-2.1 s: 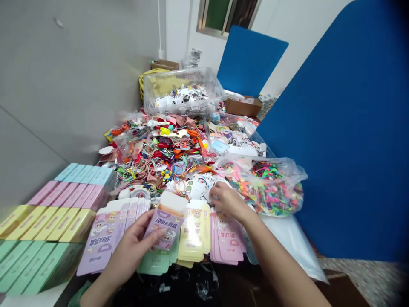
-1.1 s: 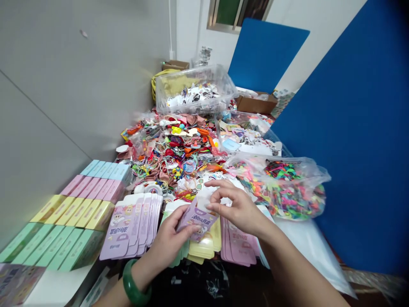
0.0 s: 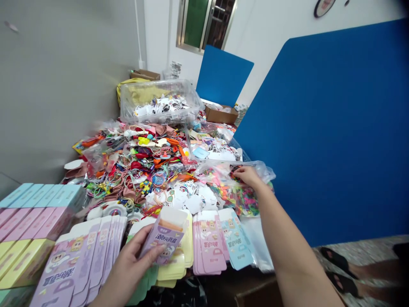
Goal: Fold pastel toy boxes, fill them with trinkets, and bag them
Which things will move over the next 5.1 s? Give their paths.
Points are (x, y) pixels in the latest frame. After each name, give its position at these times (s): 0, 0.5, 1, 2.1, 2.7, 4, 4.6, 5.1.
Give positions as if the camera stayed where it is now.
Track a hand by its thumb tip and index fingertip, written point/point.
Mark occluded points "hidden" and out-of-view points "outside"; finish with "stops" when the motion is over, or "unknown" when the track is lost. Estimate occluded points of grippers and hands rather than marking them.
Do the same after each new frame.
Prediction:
purple toy box: (164, 239) (159, 238) (164, 240) (160, 238) (152, 234) (157, 259) (116, 240) (107, 237)
small clear-wrapped trinket: hidden hidden hidden hidden hidden (134, 196) (133, 186) (131, 211)
left hand: (162, 242)/(161, 225) (156, 242)/(155, 224) (160, 244)/(159, 226) (159, 240)/(158, 223) (153, 241)/(152, 221) (153, 278)/(155, 255) (109, 246)/(118, 224) (101, 236)/(110, 219)
right hand: (232, 173)/(233, 174) (235, 172)/(238, 174) (234, 174)/(235, 176) (234, 167)/(238, 167) (162, 219)/(156, 225) (137, 198)/(135, 200) (133, 179)/(141, 177) (135, 216)/(142, 214)

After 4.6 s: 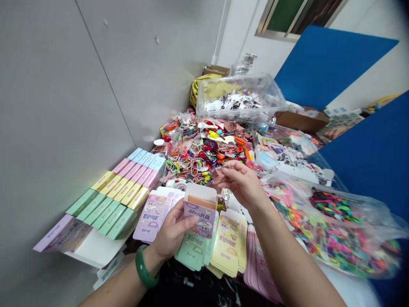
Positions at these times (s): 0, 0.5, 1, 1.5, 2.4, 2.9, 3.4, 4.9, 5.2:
purple toy box: (199, 214) (197, 209) (202, 216) (204, 214) (214, 225) (208, 220) (215, 224) (208, 227) (209, 221)
small clear-wrapped trinket: (218, 175) (214, 197) (218, 189) hidden hidden hidden hidden hidden hidden
red trinket packet: hidden hidden hidden hidden hidden hidden hidden (210, 190) (220, 220)
left hand: (197, 216)/(199, 201) (195, 207)/(198, 196) (198, 214)/(204, 199) (202, 215)/(206, 202) (217, 234)/(218, 221) (214, 230)/(216, 216) (216, 233)/(219, 220) (208, 235)/(206, 221) (212, 231)/(210, 215)
right hand: (222, 170)/(224, 169) (220, 202)/(222, 203) (220, 199)/(215, 197) (213, 209)/(213, 204) (224, 210)/(237, 207) (230, 219)/(221, 206) (223, 238)/(212, 221) (218, 194)/(218, 196) (233, 228)/(228, 226)

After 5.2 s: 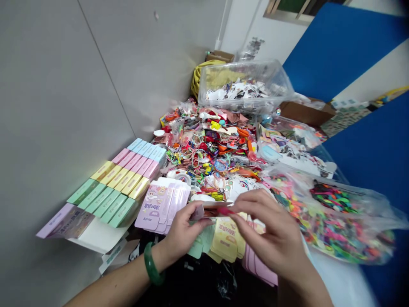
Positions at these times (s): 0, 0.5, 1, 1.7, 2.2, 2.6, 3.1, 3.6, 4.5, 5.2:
purple toy box: (211, 211) (212, 217) (208, 216) (208, 217) (207, 215) (209, 218) (70, 239) (38, 233) (64, 223) (64, 223)
purple toy box: (151, 206) (151, 206) (151, 206) (151, 206) (151, 206) (151, 206) (151, 206) (151, 206) (151, 206) (167, 199)
red trinket packet: (224, 210) (214, 216) (211, 217) hidden hidden hidden hidden hidden hidden hidden
left hand: (214, 220)/(213, 206) (214, 224)/(214, 211) (201, 210)/(209, 201) (204, 226)/(207, 218) (205, 219)/(209, 219) (201, 224)/(208, 223) (48, 268)/(48, 252) (33, 258)/(30, 246) (158, 232)/(153, 206) (163, 214)/(171, 198)
right hand: (237, 218)/(232, 216) (221, 212)/(218, 207) (216, 211)/(210, 211) (216, 228)/(212, 218) (219, 224)/(211, 218) (221, 229)/(209, 221) (91, 232)/(69, 234) (52, 225)/(33, 231) (178, 196)/(180, 199) (169, 193)/(171, 203)

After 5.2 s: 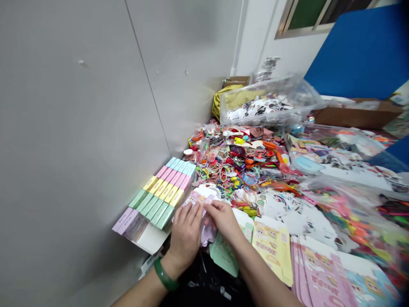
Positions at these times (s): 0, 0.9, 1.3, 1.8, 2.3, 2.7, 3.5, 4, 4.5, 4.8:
purple toy box: (201, 209) (251, 242) (244, 241) (236, 241) (246, 238) (233, 240) (234, 240) (240, 224) (238, 218) (242, 217)
left hand: (199, 221)/(205, 207) (272, 239)/(268, 218) (249, 210)/(240, 214) (252, 240)/(257, 234) (256, 260)/(263, 243) (250, 246)/(253, 235) (234, 207)/(244, 208) (238, 225)/(237, 212) (235, 213)/(230, 200) (242, 214)/(239, 200)
right hand: (203, 202)/(206, 212) (267, 220)/(263, 210) (259, 216)/(253, 207) (254, 222)/(251, 218) (257, 221)/(251, 217) (254, 230)/(248, 221) (255, 217)/(247, 205) (312, 157)/(312, 160) (321, 152)/(326, 152) (317, 152)/(310, 150)

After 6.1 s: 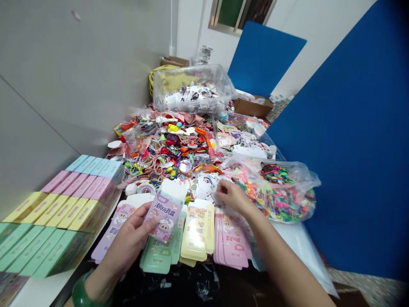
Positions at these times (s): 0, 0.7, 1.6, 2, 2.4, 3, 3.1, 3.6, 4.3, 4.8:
purple toy box: (165, 214) (182, 212) (182, 212) (190, 206) (178, 208) (173, 219) (172, 219) (161, 210) (165, 211) (167, 218)
light blue card: (171, 197) (190, 201) (194, 197) (189, 198) (174, 202) (153, 207) (151, 207) (136, 196) (134, 214) hidden
white sticker: (215, 193) (221, 177) hidden hidden hidden hidden hidden hidden hidden hidden
small teal trinket: hidden hidden hidden (223, 170) (182, 194) hidden hidden hidden hidden hidden
left hand: (159, 215)/(160, 200) (179, 217)/(177, 202) (177, 214)/(175, 201) (186, 214)/(185, 199) (176, 215)/(175, 201) (171, 226)/(172, 215) (169, 226)/(170, 216) (160, 213)/(161, 205) (161, 223)/(160, 209) (154, 219)/(166, 205)
right hand: (218, 194)/(218, 193) (230, 178)/(227, 176) (276, 167)/(279, 170) (225, 175)/(228, 176) (191, 194)/(183, 197) (186, 171)/(180, 162) (185, 171)/(178, 161) (183, 153)/(186, 158) (175, 202)/(176, 196) (174, 217)/(176, 215)

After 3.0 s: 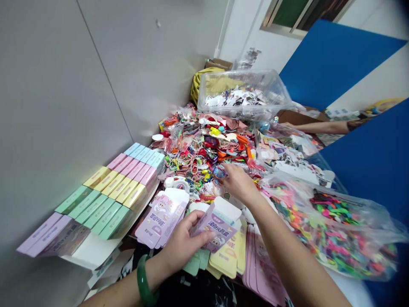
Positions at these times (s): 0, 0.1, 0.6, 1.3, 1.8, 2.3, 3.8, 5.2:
purple toy box: (217, 227) (216, 226) (205, 214) (210, 216) (208, 223) (211, 221) (200, 231) (43, 249)
light blue card: (223, 217) (222, 216) (210, 201) (211, 211) hidden hidden hidden hidden
left hand: (216, 233)/(213, 221) (214, 233)/(211, 221) (205, 216)/(203, 208) (205, 227)/(204, 212) (197, 220)/(207, 209) (204, 221)/(208, 215) (188, 247)/(196, 225) (113, 264)/(110, 240)
right hand: (226, 178)/(220, 167) (223, 178)/(216, 166) (228, 160)/(229, 165) (232, 214)/(228, 205) (217, 224)/(216, 222) (219, 224)/(217, 219) (216, 235)/(203, 226) (137, 206)/(137, 200)

